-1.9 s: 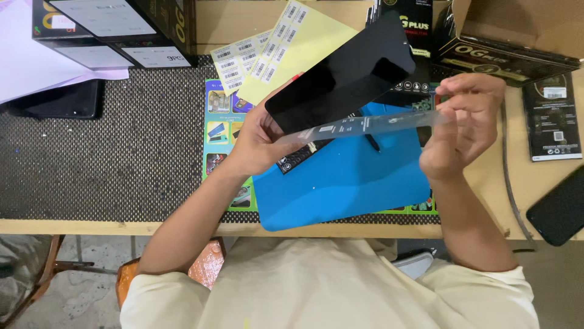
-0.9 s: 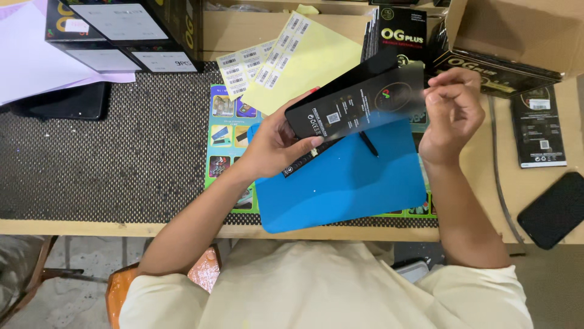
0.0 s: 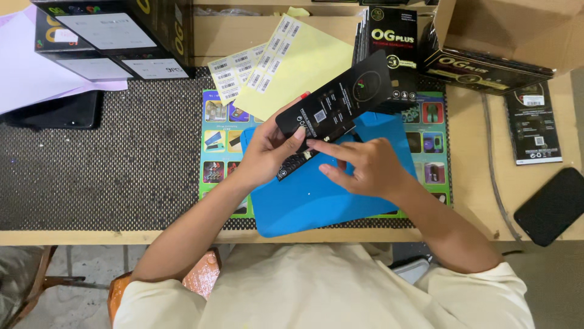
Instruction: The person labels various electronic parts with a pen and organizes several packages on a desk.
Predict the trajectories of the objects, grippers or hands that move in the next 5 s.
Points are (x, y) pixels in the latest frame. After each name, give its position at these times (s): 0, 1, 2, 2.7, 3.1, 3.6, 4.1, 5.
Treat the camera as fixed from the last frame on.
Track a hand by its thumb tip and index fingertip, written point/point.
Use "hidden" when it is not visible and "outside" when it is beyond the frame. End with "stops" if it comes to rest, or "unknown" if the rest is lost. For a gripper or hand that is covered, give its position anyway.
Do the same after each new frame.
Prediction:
phone display panel with printed film and orange flex cable: (335, 101) (339, 104) (361, 147) (281, 66) (205, 44) (196, 49) (202, 50) (223, 53)
left hand: (302, 129)/(303, 92) (301, 131)/(305, 98) (317, 152)/(331, 153) (274, 104)/(275, 100) (217, 79)/(210, 56) (207, 77)/(205, 62) (209, 79)/(210, 66) (222, 86)/(226, 80)
right hand: (323, 165)/(309, 143) (390, 98)/(392, 65) (377, 146)/(397, 140) (316, 108)/(316, 98) (273, 88)/(277, 80) (277, 87)/(275, 82) (275, 87)/(276, 82) (288, 94)/(271, 67)

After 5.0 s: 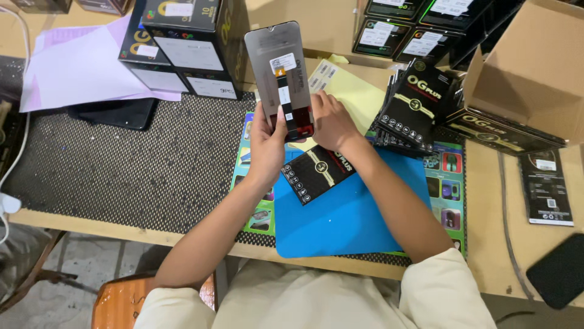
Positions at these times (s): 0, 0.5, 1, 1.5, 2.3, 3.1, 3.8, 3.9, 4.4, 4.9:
phone display panel with printed film and orange flex cable: (282, 84) (275, 80) (330, 113) (368, 147) (369, 155) (346, 168) (335, 157) (338, 160) stops
black and clear pen: (384, 174) (384, 174) (384, 174) (384, 174) (384, 174) (377, 158) (380, 148) (393, 161) (395, 178) (389, 171)
small white barcode sticker: hidden hidden (380, 151) (379, 154) (372, 158) (351, 168) (339, 154) (344, 154) (341, 159) (342, 158)
yellow barcode sticker sheet: (347, 96) (349, 100) (368, 111) stops
left hand: (275, 111)/(279, 106) (271, 106)/(275, 99) (323, 142)/(326, 137) (362, 193)/(364, 164) (355, 192)/(365, 169) (346, 157)/(348, 158) (335, 149)/(338, 143) (338, 158)/(339, 147) (353, 182)/(337, 148) (346, 179)/(334, 148)
right hand: (322, 126)/(311, 101) (323, 125)/(324, 121) (387, 154)/(390, 152) (388, 155)/(393, 152) (390, 159)/(401, 136) (382, 164)/(372, 170) (390, 169)/(392, 163) (382, 161)/(390, 160) (353, 159)/(365, 163) (354, 150)/(365, 163)

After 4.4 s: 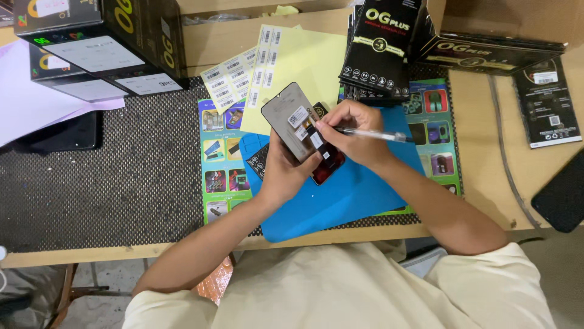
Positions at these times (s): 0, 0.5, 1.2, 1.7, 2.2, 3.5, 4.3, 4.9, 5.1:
phone display panel with printed film and orange flex cable: (303, 132) (301, 132) (300, 132) (300, 132) (301, 132) (284, 104) (326, 78) (328, 84) (326, 86)
black and clear pen: (370, 134) (359, 128) (356, 129) (356, 131) (355, 135) (339, 113) stops
small white barcode sticker: (304, 129) (305, 128) (303, 128) (303, 128) (304, 127) (289, 105) (330, 70) (333, 73) (330, 75)
left hand: (321, 152)/(298, 118) (314, 149)/(295, 118) (314, 152)/(292, 116) (314, 151)/(293, 117) (314, 152)/(292, 117) (295, 134)/(274, 93) (319, 154)/(328, 148) (303, 157)/(324, 165) (314, 161)/(328, 154)
right hand: (318, 125)/(332, 127) (317, 115)/(332, 126) (317, 114)/(330, 125) (321, 112)/(334, 125) (323, 112)/(336, 126) (320, 140)/(314, 137) (347, 120)/(339, 116) (348, 126)/(340, 119) (348, 127)/(341, 122)

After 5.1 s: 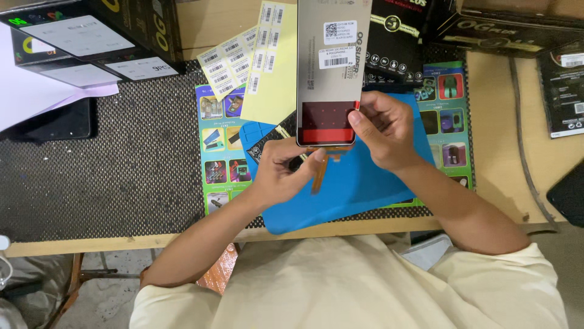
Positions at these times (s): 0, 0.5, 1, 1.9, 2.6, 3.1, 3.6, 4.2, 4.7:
phone display panel with printed film and orange flex cable: (332, 69) (335, 69) (412, 15) (392, 47) (387, 49) (333, 71) (318, 78) (336, 78) (385, 82)
small white barcode sticker: (337, 58) (341, 59) outside hidden hidden (337, 54) (326, 73) (344, 77) hidden
left hand: (318, 152)/(334, 145) (328, 152)/(330, 140) (328, 152)/(332, 131) (342, 195)/(345, 187) (339, 201)/(340, 188) (322, 149)/(337, 150) (323, 144)/(329, 156) (329, 149)/(341, 153) (332, 143)/(356, 147)
right hand: (355, 115)/(347, 109) (348, 118)/(341, 118) (419, 67)/(411, 57) (416, 65)/(409, 57) (412, 69)/(404, 59) (353, 106)/(352, 116) (346, 126)/(334, 122) (350, 134)/(339, 114) (397, 65)/(447, 11)

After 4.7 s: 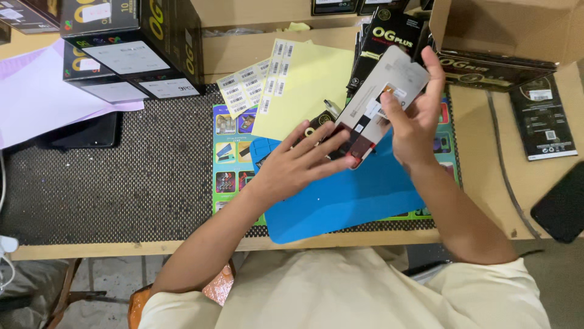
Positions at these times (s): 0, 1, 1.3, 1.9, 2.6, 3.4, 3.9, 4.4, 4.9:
phone display panel with printed film and orange flex cable: (378, 106) (385, 91) hidden hidden hidden hidden hidden hidden hidden
black OG Plus sleeve: (310, 135) (315, 135) (326, 129) (546, 34) (510, 31) (498, 33) stops
black OG Plus sleeve: (391, 41) (391, 41) (391, 41) (391, 41) (391, 41) (391, 41) (389, 58) (302, 113) (312, 133)
left hand: (332, 157)/(354, 159) (333, 157)/(311, 111) (327, 147)/(304, 111) (316, 165)/(308, 141) (315, 160)/(313, 141) (322, 166)/(319, 151) (322, 162)/(325, 146) (287, 138)/(278, 98) (328, 164)/(288, 104)
right hand: (388, 93)/(426, 52) (394, 92)/(440, 70) (325, 142)/(340, 106) (530, 61)/(534, 54) (456, 48)/(465, 34) (446, 55)/(451, 62) (403, 81)/(411, 76) (345, 134)/(337, 128) (354, 160)/(347, 136)

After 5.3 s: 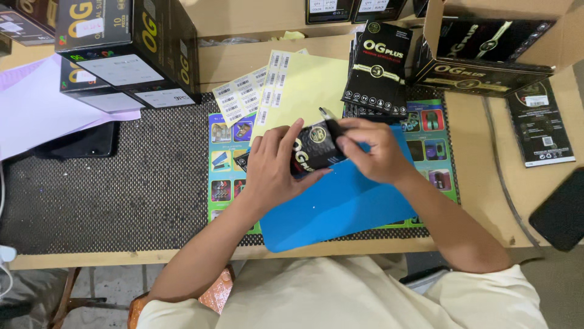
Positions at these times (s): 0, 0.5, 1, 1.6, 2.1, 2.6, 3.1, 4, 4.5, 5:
black OG Plus sleeve: (297, 151) (228, 136) (219, 136) stops
phone display panel with printed film: (336, 133) (390, 85) (337, 123) (330, 114) (334, 120) (300, 79) (307, 95) (302, 103) stops
left hand: (326, 169)/(302, 118) (281, 128)/(248, 93) (302, 141)/(308, 135) (309, 155)/(295, 119) (314, 151)/(315, 134) (285, 136)/(274, 120) (286, 163)/(278, 127) (267, 152)/(259, 96) (267, 149)/(257, 90) (269, 152)/(261, 106)
right hand: (340, 139)/(343, 155) (456, 66)/(433, 70) (396, 93)/(374, 86) (389, 90)/(393, 90) (330, 149)/(334, 159) (376, 145)/(383, 144) (395, 119)/(393, 119) (371, 152)/(371, 151) (366, 161)/(367, 161) (365, 155)/(364, 155)

